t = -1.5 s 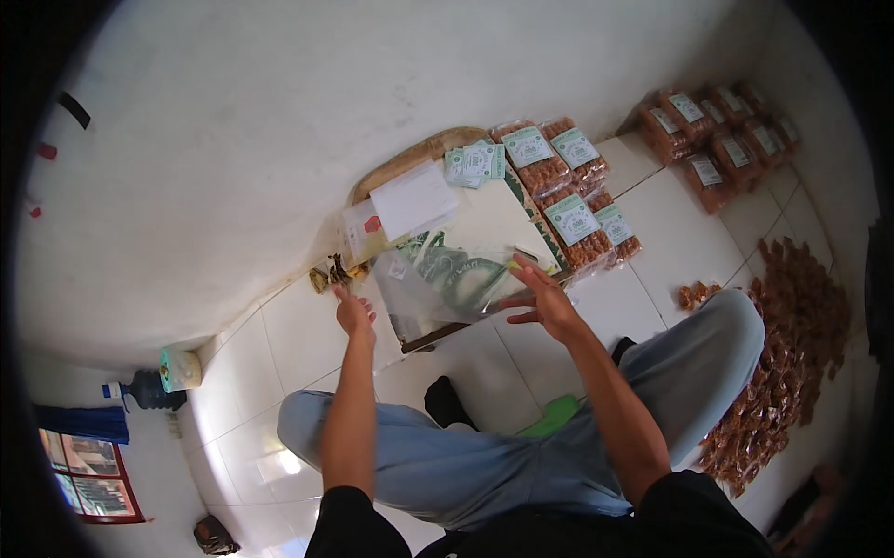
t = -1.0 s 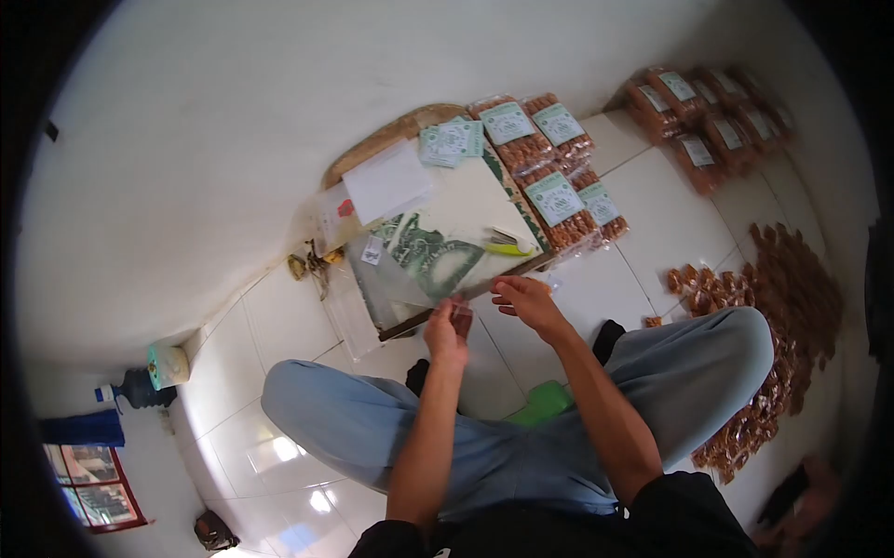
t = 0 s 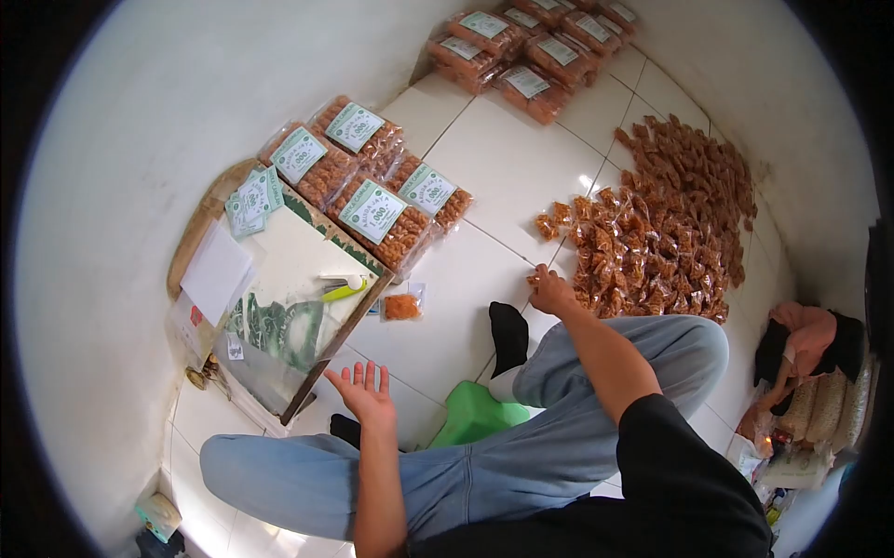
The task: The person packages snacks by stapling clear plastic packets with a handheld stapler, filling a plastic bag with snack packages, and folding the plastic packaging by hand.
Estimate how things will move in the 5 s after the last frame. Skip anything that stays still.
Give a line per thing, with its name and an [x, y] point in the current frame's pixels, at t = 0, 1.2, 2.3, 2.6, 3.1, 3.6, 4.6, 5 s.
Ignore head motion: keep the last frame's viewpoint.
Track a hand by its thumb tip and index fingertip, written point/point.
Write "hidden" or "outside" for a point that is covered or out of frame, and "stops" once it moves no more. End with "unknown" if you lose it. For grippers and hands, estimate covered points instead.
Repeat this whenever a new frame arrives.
bunch of small brown snack packets: [538, 279] [530, 243] [533, 237] [543, 243] [565, 220] [492, 254] [311, 423] [295, 435]
left hand: [325, 368]/[345, 368] [382, 362]/[383, 361] [394, 359]/[392, 359] [395, 358]/[394, 359] [399, 357]/[399, 358] [407, 357]/[411, 356] [310, 411]/[327, 389] [279, 422]/[294, 399]
right hand: [536, 294]/[540, 271] [544, 220]/[554, 220] [518, 249]/[529, 228] [533, 255]/[539, 232] [551, 225]/[553, 208] [487, 262]/[492, 249] [313, 444]/[266, 405] [313, 442]/[262, 412]

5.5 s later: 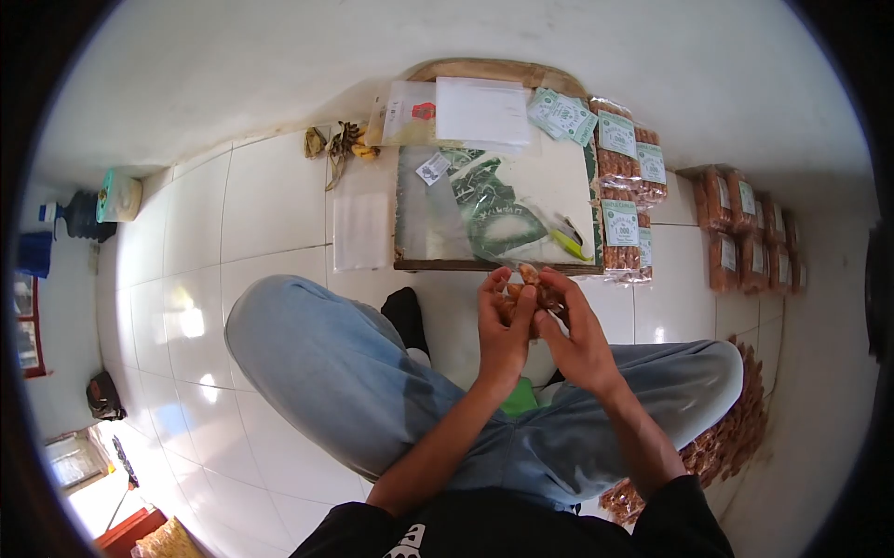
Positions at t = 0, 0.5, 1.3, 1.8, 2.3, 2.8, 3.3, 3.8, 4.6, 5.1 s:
bunch of small brown snack packets: [525, 293] [547, 315] [598, 294] [577, 284] [575, 269] [584, 266] [570, 274] [565, 262] [555, 252] [551, 258]
left hand: [528, 288]/[514, 272] [521, 287]/[529, 281] [558, 292]/[529, 284] [544, 272]/[541, 268] [548, 277]/[543, 271] [541, 274]/[536, 266] [539, 268]/[534, 258] [557, 281]/[556, 272] [543, 264]/[541, 251] [554, 244]/[552, 235]
right hand: [535, 322]/[548, 274] [542, 341]/[562, 289] [589, 303]/[609, 281] [579, 285]/[569, 279] [584, 262]/[574, 261] [600, 258]/[587, 257] [577, 271]/[564, 267] [574, 244]/[560, 240] [551, 257]/[556, 245] [543, 264]/[560, 240]

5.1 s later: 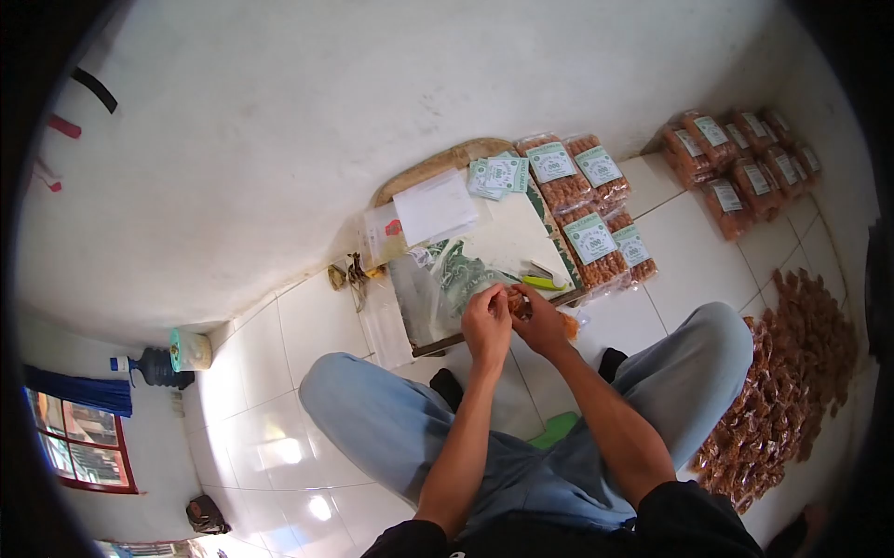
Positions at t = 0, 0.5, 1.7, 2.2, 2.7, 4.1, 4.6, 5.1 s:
clear plastic bag: [469, 283] [474, 290] [498, 317] [504, 326] [523, 329] [505, 326] [503, 319] [500, 320]
bunch of small brown snack packets: [517, 303] [480, 301] [470, 312] [468, 306] [478, 296] [465, 310] stops
left hand: [502, 292]/[500, 286] [527, 307]/[527, 298] [450, 294]/[448, 288] [480, 296]/[465, 312] [502, 290]/[493, 296] [455, 307]/[440, 291] [449, 303]/[441, 288] [465, 291]/[435, 296]
right hand: [509, 311]/[520, 284] [486, 336]/[477, 293] [483, 308]/[467, 298] [478, 325]/[473, 292] [481, 302]/[468, 293] [480, 298]/[473, 289] [480, 305]/[473, 286] [474, 316]/[471, 288]

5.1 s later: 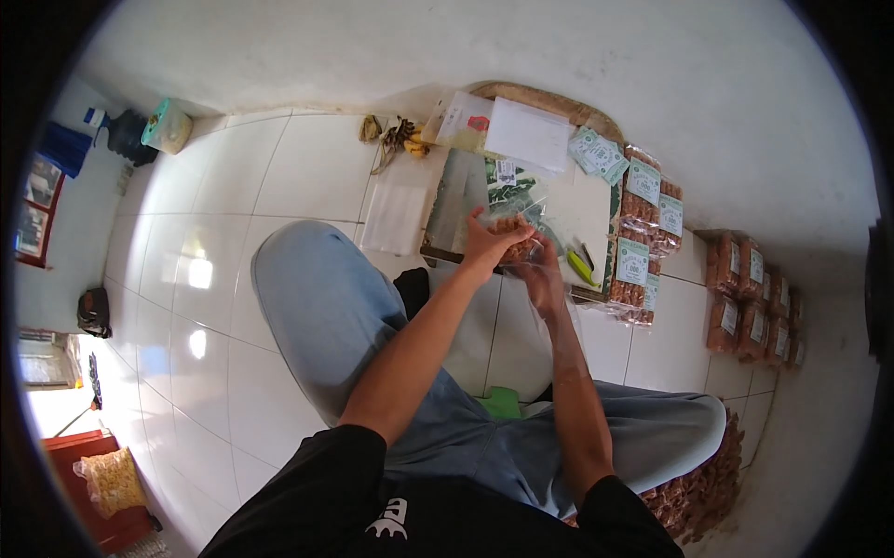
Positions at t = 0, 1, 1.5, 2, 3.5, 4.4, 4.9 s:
bunch of small brown snack packets: [518, 244] [503, 246] [523, 247] [527, 242] [510, 230] [511, 229] [514, 219]
left hand: [532, 229]/[484, 211] [527, 215]/[501, 230] [554, 214]/[533, 205] [511, 226]/[484, 221] [518, 238]/[481, 227] [493, 226]/[479, 216] [510, 230]/[486, 218]
right hand: [520, 257]/[530, 229] [507, 273]/[519, 236] [538, 241]/[536, 229] [528, 254]/[545, 225] [518, 248]/[535, 220] [519, 254]/[527, 245] [513, 243]/[521, 239]

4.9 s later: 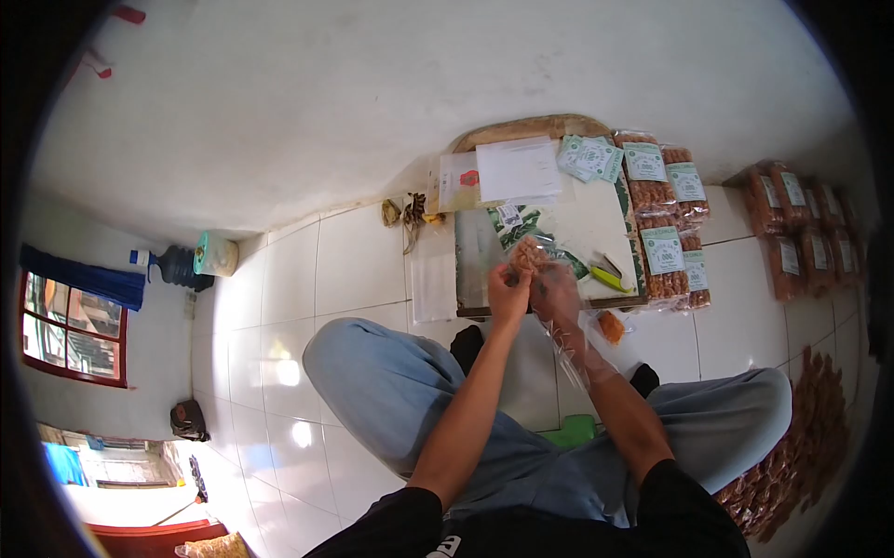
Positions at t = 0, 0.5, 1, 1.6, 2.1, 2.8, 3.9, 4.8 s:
bunch of small brown snack packets: [527, 258] [530, 256] [524, 261] [526, 272] [522, 277] [522, 272] [525, 281] [507, 270]
left hand: [527, 269]/[505, 264] [532, 265]/[506, 262] [540, 264]/[509, 244] [518, 256]/[515, 252] [525, 252]/[513, 238] [523, 247]/[510, 226] [522, 243]/[506, 232] [514, 240]/[503, 231]
right hand: [532, 281]/[537, 275] [534, 285]/[535, 267] [539, 281]/[534, 263] [536, 271]/[530, 261] [533, 285]/[528, 260] [529, 272]/[523, 260] [532, 286]/[530, 271] [733, 386]/[739, 381]

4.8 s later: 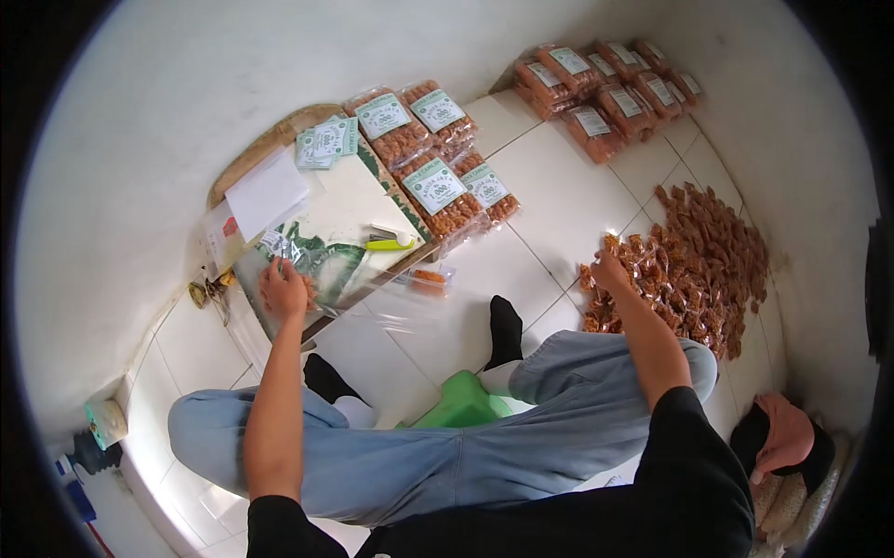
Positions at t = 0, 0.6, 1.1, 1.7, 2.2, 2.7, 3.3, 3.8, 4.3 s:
bunch of small brown snack packets: hidden [605, 244] [580, 242] [559, 253] [546, 258] [556, 269] [546, 272] [540, 281] [472, 343]
right hand: [591, 263]/[596, 255] [587, 248]/[600, 231] [575, 252]/[573, 228] [553, 244]/[566, 243] [532, 263]/[554, 238] [545, 270]/[560, 256] [533, 276]/[548, 262] [529, 281]/[539, 266] [482, 355]/[453, 328]

